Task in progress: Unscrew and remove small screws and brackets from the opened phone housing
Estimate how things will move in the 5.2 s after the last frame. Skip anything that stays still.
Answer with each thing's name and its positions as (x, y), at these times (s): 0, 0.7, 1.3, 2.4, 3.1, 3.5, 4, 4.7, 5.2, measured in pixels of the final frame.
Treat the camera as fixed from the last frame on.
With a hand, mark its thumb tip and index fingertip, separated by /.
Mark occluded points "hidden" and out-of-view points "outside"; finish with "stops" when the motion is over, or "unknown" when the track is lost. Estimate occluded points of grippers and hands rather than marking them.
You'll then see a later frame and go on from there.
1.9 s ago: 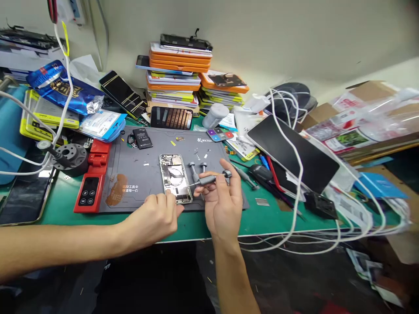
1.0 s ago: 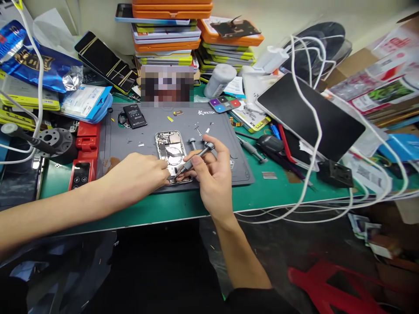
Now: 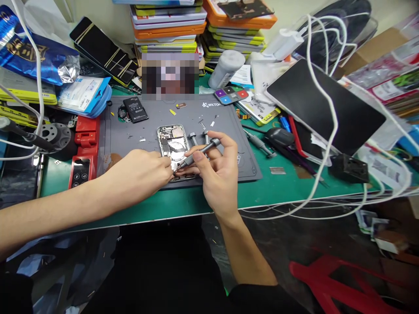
gray precision screwdriver: (196, 154) (196, 154) (195, 154) (181, 146) (178, 148) (172, 150) (173, 149) (170, 152) (173, 150)
left hand: (165, 174)/(160, 177) (163, 173)/(160, 177) (164, 173)/(159, 177) (173, 193)/(164, 177) (167, 192)/(163, 180) (176, 193)/(168, 172) stops
right hand: (193, 151)/(208, 137) (194, 152)/(208, 135) (193, 153)/(207, 136) (175, 156)/(186, 129) (171, 159)/(179, 132) (182, 154)/(174, 131) (174, 154)/(169, 132) (180, 154)/(171, 134) (180, 154)/(172, 130)

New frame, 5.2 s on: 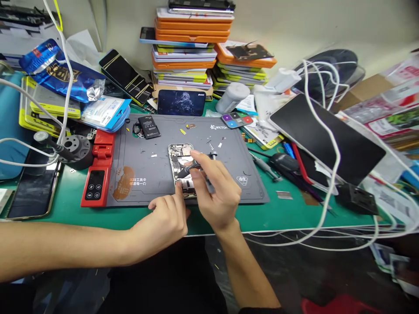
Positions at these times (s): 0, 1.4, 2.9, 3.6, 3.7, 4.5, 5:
gray precision screwdriver: (190, 168) (269, 181) (264, 181) (260, 182) stops
white cable with yellow tag: (62, 135) (62, 135) (62, 135) (62, 135) (62, 135) outside (36, 128)
left hand: (184, 208)/(177, 188) (151, 158)/(146, 157) (157, 171)/(153, 171) (92, 171)/(96, 183) (54, 168)/(61, 181) (28, 135)/(30, 107) (87, 161)/(30, 118)
right hand: (195, 172)/(192, 151) (283, 182)/(292, 165) (276, 182)/(281, 164) stops

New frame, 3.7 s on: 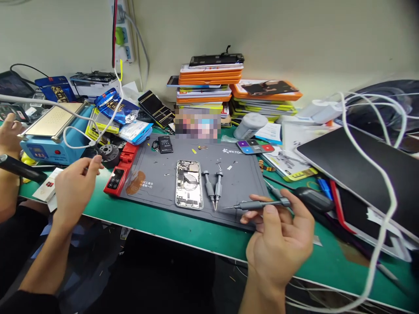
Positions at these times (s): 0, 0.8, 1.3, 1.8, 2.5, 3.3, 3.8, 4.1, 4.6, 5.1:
gray precision screwdriver: (258, 205) (258, 206) (256, 204) (259, 203) (209, 186) (220, 191) (222, 191) stops
small silver metal bracket: (166, 174) (166, 174) (166, 174) (166, 174) (168, 176) (169, 179) (170, 188) (171, 189) (171, 189) (182, 185)
white cable with yellow tag: (102, 133) (83, 123) (97, 134) (112, 141) stops
left hand: (99, 157)/(100, 168) (93, 138)/(97, 124) (118, 159)/(95, 129) (114, 156)/(106, 133) (150, 178)/(154, 175) (167, 179)/(164, 179) (167, 187)/(167, 186) (170, 187)/(168, 188) (170, 190)/(168, 189) (178, 186)/(176, 185)
right hand: (268, 205)/(282, 190) (268, 206)/(282, 192) (269, 204)/(284, 190) (270, 205)/(284, 191) (215, 190)/(217, 181) (224, 194)/(235, 182) (228, 194)/(239, 182) stops

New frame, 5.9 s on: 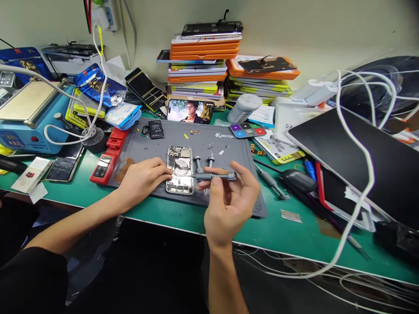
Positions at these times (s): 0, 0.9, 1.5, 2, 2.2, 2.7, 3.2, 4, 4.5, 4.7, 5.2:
gray precision screwdriver: (211, 176) (173, 143) (175, 140) (172, 145) (177, 142) (204, 141) (192, 150) stops
left hand: (171, 174)/(169, 174) (178, 193)/(164, 184) (178, 187)/(164, 187) (179, 200)/(160, 195) (178, 215)/(157, 206) (176, 178)/(173, 195) (179, 179)/(188, 180) (178, 172)/(185, 175) stops
right hand: (217, 179)/(229, 165) (175, 143)/(174, 142) (182, 140)/(183, 137) (178, 148)/(177, 147) (183, 143)/(184, 139) (209, 133)/(207, 118) (189, 142)/(195, 131) stops

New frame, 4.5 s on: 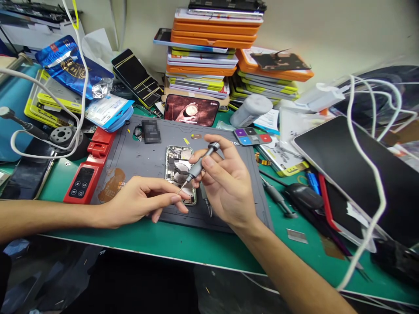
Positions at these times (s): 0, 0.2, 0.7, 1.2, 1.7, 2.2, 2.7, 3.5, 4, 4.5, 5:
gray precision screwdriver: (200, 164) (200, 164) (198, 165) (198, 165) (196, 167) (203, 161) (196, 162) (187, 165) (184, 167) stops
left hand: (182, 197)/(190, 199) (182, 197)/(190, 200) (181, 199)/(188, 201) (183, 198)/(189, 201) (183, 201)/(191, 203) (180, 224)/(190, 223) (172, 204)/(164, 187) (171, 203)/(164, 189) (171, 205)/(164, 188) (171, 204)/(162, 191) (172, 204)/(162, 192)
right hand: (203, 158)/(207, 141) (203, 158)/(206, 141) (200, 158)/(205, 141) (198, 157)/(202, 142) (197, 158)/(200, 143) (207, 150)/(208, 136) (190, 172)/(202, 143) (185, 176)/(188, 150) (196, 170)/(184, 150) (196, 171)/(185, 150) (190, 171)/(182, 149)

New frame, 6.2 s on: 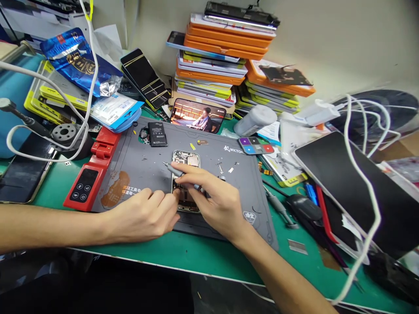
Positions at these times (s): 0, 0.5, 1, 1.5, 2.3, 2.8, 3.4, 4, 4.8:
gray precision screwdriver: (183, 175) (186, 174) (206, 172) (197, 178) (195, 180) stops
left hand: (178, 214)/(173, 196) (176, 212)/(171, 197) (181, 214)/(179, 192) (182, 213)/(169, 200) (180, 211)/(166, 206) (179, 212)/(167, 205) (179, 212)/(167, 204) (180, 211)/(167, 204) (180, 211)/(170, 201)
right hand: (191, 184)/(177, 182) (190, 180)/(183, 171) (212, 166)/(215, 142) (200, 174)/(202, 150) (198, 175)/(198, 152) stops

